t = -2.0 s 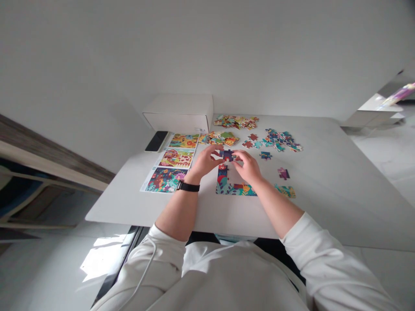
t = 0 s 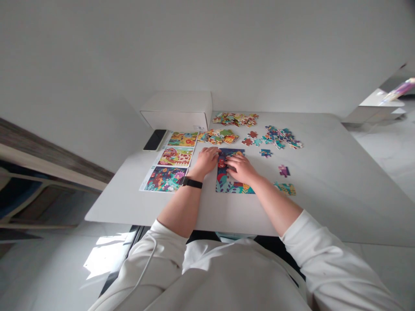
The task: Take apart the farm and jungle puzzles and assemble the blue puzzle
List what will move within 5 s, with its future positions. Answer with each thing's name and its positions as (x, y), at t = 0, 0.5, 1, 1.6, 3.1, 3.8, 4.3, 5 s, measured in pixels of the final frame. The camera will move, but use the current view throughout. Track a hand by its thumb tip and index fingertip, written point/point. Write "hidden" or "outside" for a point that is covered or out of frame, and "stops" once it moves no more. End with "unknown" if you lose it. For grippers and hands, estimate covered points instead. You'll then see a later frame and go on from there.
left hand: (216, 156)/(222, 153) (217, 157)/(223, 153) (218, 158)/(223, 154) (219, 157)/(222, 153) (222, 160)/(225, 154) (226, 163)/(226, 154) (237, 180)/(235, 157) (224, 150)/(223, 159)
right hand: (227, 170)/(222, 164) (226, 170)/(222, 164) (227, 169)/(223, 165) (228, 168)/(223, 165) (257, 178)/(254, 171) (249, 196)/(242, 186) (246, 185)/(242, 179) (261, 163)/(256, 159)

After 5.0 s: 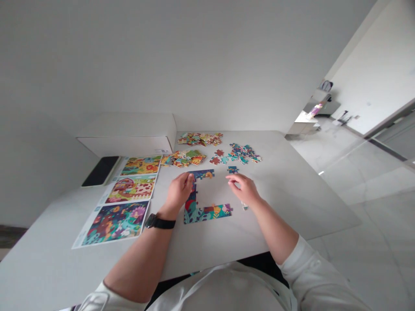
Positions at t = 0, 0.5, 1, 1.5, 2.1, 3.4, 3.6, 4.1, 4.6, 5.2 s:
blue edge puzzle piece: hidden hidden hidden hidden hidden (255, 156) (256, 155) (232, 166) (215, 180) (211, 183)
left hand: (193, 174)/(192, 184) (188, 171)/(180, 186) (187, 171)/(182, 185) (187, 171)/(184, 185) (186, 172)/(184, 185) (187, 172)/(186, 184) (187, 172)/(186, 184) (193, 174)/(190, 186) (213, 186)/(208, 184) (209, 184)/(203, 184)
right hand: (230, 182)/(225, 179) (253, 160)/(255, 168) (240, 158)/(239, 157) (235, 163)/(232, 156) (238, 155)/(239, 149) (252, 161)/(252, 152) (254, 158)/(252, 150) (233, 172)/(232, 159) (220, 186)/(216, 175) (222, 181)/(219, 172)

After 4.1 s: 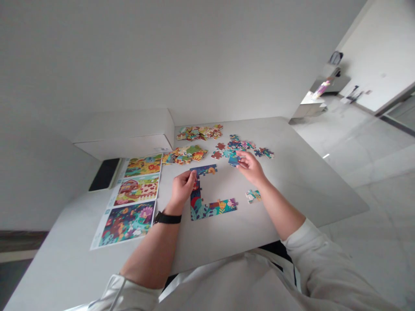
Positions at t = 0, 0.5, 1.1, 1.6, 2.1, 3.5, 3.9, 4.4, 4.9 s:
blue edge puzzle piece: (234, 160) (219, 178) (213, 182) (218, 183) (222, 189) (250, 163) (249, 162) (248, 164) (241, 167)
left hand: (196, 171)/(194, 183) (216, 182)/(212, 180) (212, 181)/(207, 181) (216, 183)/(212, 182) (219, 187)/(215, 181) (215, 187)/(216, 186) stops
right hand: (236, 166)/(235, 153) (224, 181)/(219, 171) (225, 177)/(221, 168) (222, 182)/(217, 175) (223, 187)/(224, 183) (249, 161)/(252, 157) (249, 163)/(249, 157) (250, 162)/(249, 159) (242, 164)/(242, 162)

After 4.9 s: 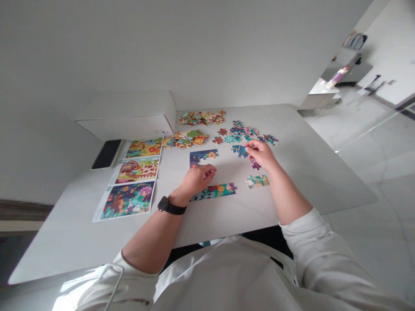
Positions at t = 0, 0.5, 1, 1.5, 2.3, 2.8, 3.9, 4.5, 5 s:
blue edge puzzle piece: (242, 151) (224, 147) (219, 153) stops
left hand: (213, 173)/(216, 173) (212, 171)/(213, 162) (215, 174)/(215, 160) (215, 174)/(215, 162) (215, 174)/(216, 162) (215, 174)/(215, 162) (203, 159)/(205, 157) (185, 149)/(191, 163) (192, 150)/(195, 166)
right hand: (244, 149)/(243, 148) (226, 146)/(222, 144) (223, 150)/(219, 150) (220, 153)/(217, 151) (219, 156)/(216, 153) (240, 148)/(236, 142) (241, 153)/(232, 150) (244, 133)/(241, 131) (237, 125)/(234, 121)

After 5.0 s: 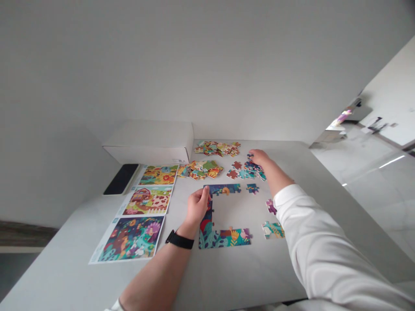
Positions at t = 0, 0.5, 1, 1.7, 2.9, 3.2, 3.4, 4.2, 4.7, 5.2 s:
teal puzzle piece with yellow markings: (251, 156) (261, 158) (246, 190) (232, 199) (249, 183) (242, 188) stops
left hand: (209, 185)/(209, 201) (210, 186)/(210, 199) (223, 197)/(219, 200) (231, 203)/(225, 205) (235, 190)/(237, 179) (236, 198)/(239, 186) stops
right hand: (251, 157)/(248, 153) (259, 158)/(258, 157) (247, 194)/(247, 187) (235, 203)/(235, 190) (250, 184)/(246, 181) (247, 188)/(242, 186) (247, 188)/(242, 186) (253, 189)/(249, 181) (252, 188)/(248, 183) (250, 188)/(246, 187)

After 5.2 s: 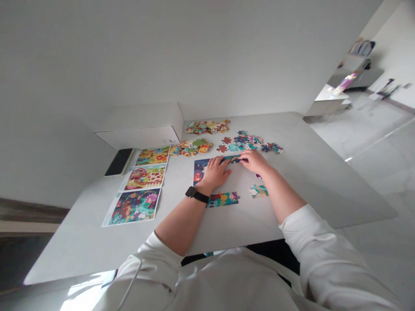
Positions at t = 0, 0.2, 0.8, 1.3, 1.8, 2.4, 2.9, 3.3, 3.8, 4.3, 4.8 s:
dark multicolored puzzle piece: hidden hidden hidden hidden hidden hidden hidden (244, 136) (247, 138) (251, 139) (262, 141)
left hand: (228, 171)/(230, 162) (228, 170)/(230, 162) (227, 171)/(230, 163) (209, 145)/(210, 154) (188, 145)/(189, 158) (192, 146)/(193, 159) (193, 147)/(194, 159) stops
right hand: (240, 161)/(236, 160) (238, 163)/(234, 160) (235, 169)/(231, 162) (256, 142)/(257, 151) (265, 142)/(260, 147) (245, 142)/(243, 137) (244, 138)/(244, 139) (238, 135)/(238, 135) (243, 143)/(245, 136) (248, 144)/(247, 137) (260, 143)/(258, 139)

